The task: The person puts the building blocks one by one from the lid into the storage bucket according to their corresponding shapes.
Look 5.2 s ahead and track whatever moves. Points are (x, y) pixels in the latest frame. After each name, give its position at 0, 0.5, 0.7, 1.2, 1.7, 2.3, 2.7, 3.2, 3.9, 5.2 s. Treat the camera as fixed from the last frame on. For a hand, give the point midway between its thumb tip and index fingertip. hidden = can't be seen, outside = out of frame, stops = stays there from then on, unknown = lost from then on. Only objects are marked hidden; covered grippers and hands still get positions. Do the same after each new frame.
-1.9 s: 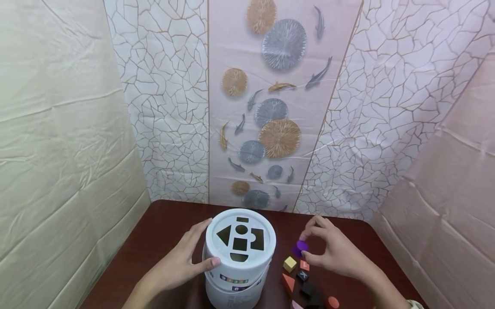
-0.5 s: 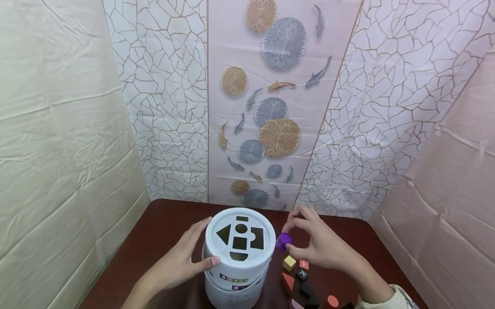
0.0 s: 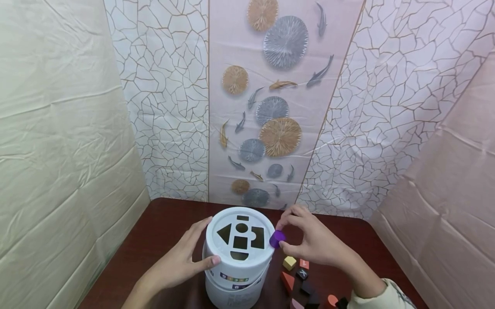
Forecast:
purple cylinder block: (277, 239) (265, 236) (261, 235) (250, 226) (245, 224) (243, 224) (242, 225) hidden hidden hidden
right hand: (285, 238) (273, 235) (268, 234) (255, 225) (251, 223) (248, 224) (247, 225) (250, 225) (267, 226) (293, 229)

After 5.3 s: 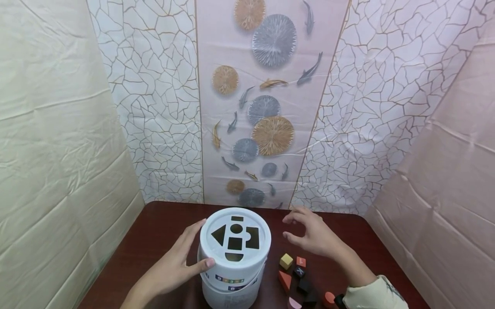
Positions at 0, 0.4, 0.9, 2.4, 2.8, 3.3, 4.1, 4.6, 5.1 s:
right hand: (288, 228) (296, 232) (302, 237) (308, 253) (305, 257) stops

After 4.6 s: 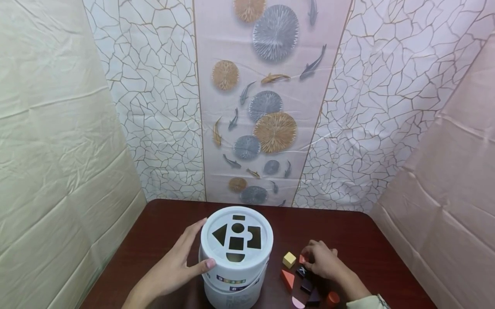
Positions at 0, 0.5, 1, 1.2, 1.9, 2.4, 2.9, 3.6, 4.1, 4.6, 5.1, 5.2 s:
orange cube block with white mark: (303, 259) (304, 259) (308, 258) (309, 258) (309, 255) (309, 254) (307, 250) (302, 246) (296, 242) (289, 239) (282, 238) (281, 238)
right hand: (307, 260) (308, 260) (312, 259) (312, 259) (312, 257) (313, 254) (310, 252) (306, 248) (300, 242) (294, 240) (287, 238) (286, 238)

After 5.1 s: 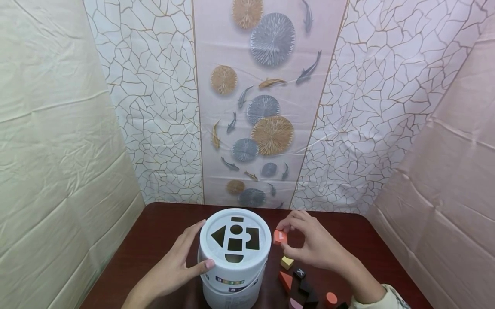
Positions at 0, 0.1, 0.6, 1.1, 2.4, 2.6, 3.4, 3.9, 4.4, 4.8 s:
orange cube block with white mark: (280, 238) (279, 238) (275, 238) (267, 238) (252, 235) (249, 235) (242, 236) (236, 240) (235, 243) (232, 258)
right hand: (285, 238) (284, 238) (280, 238) (272, 238) (256, 237) (253, 237) (246, 237) (240, 240) stops

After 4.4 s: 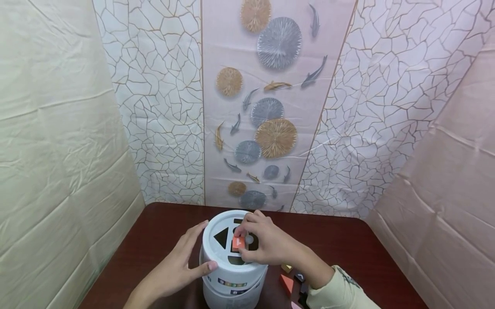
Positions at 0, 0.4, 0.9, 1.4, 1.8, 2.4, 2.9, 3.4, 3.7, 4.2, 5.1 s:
orange cube block with white mark: (238, 245) (236, 260) hidden hidden hidden hidden hidden hidden hidden hidden hidden
orange cylinder block: (331, 300) (331, 300) (331, 300) (331, 300) (331, 300) (331, 300) (331, 300) (331, 300) (331, 300) (331, 297) (326, 283)
right hand: (242, 244) (242, 245) (248, 246) (262, 244) (281, 244) (304, 254) (316, 265) (325, 283) (328, 296) (331, 297) (328, 283)

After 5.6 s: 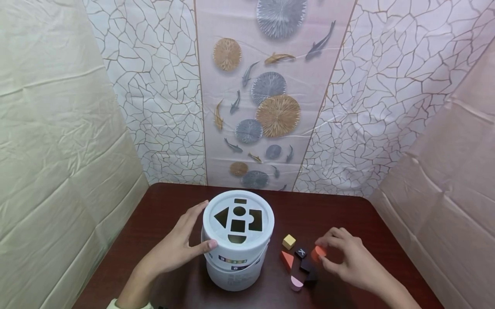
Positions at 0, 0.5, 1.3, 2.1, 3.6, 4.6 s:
orange cylinder block: (318, 253) (308, 239) (290, 226) (275, 217) (241, 207) hidden
right hand: (321, 252) (311, 239) (293, 223) (279, 215) (246, 206) (259, 211)

